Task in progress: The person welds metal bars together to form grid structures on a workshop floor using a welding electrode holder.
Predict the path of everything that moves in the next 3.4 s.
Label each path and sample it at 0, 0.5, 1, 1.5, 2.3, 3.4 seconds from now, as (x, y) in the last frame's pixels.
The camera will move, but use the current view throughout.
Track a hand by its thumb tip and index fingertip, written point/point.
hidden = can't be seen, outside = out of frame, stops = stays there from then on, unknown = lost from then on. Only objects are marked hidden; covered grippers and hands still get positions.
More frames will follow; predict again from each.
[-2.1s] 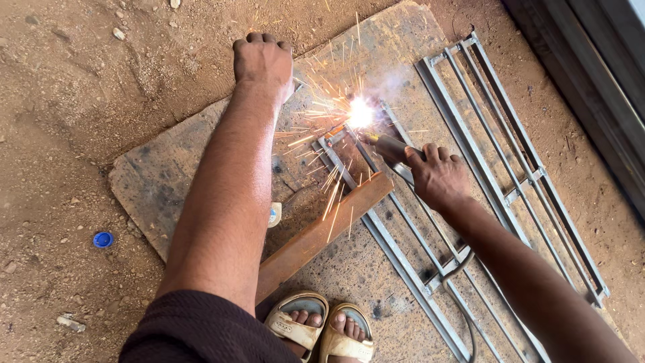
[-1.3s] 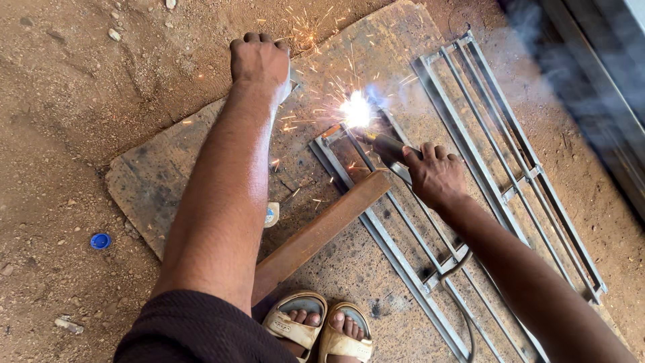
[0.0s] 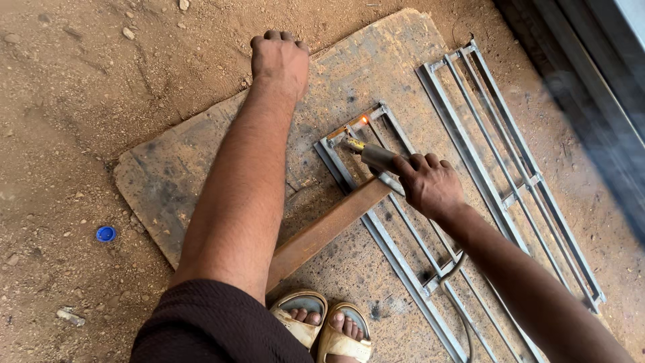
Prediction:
left hand: (293, 80)/(288, 43) (293, 84)/(289, 53) (297, 71)/(294, 55) (301, 73)/(298, 57) (306, 78)/(302, 60) (329, 66)/(318, 49)
right hand: (409, 177)/(396, 164) (405, 182)/(387, 159) (407, 179)/(388, 161) (400, 177)/(388, 160) (399, 180)/(389, 159) (400, 190)/(391, 168)

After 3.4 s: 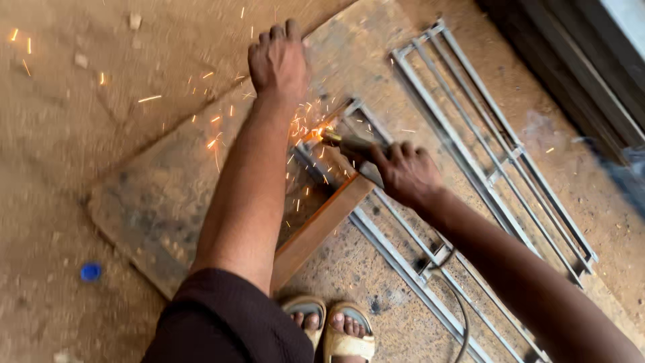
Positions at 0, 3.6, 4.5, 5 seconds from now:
welding electrode holder: (360, 148) outside outside outside
left hand: (301, 43)/(287, 25) (404, 176)/(415, 153) (395, 238)/(402, 206) (442, 256)/(447, 231)
right hand: (388, 168)/(377, 146) outside outside outside

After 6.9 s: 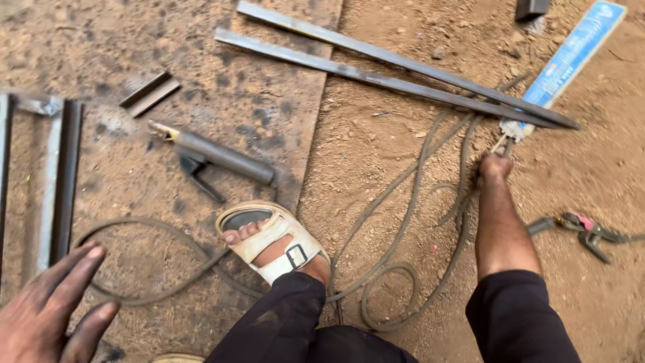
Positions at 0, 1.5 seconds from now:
welding electrode rod: (500, 145) outside
left hand: (111, 307)/(94, 257) outside
right hand: (480, 152)/(476, 155) outside

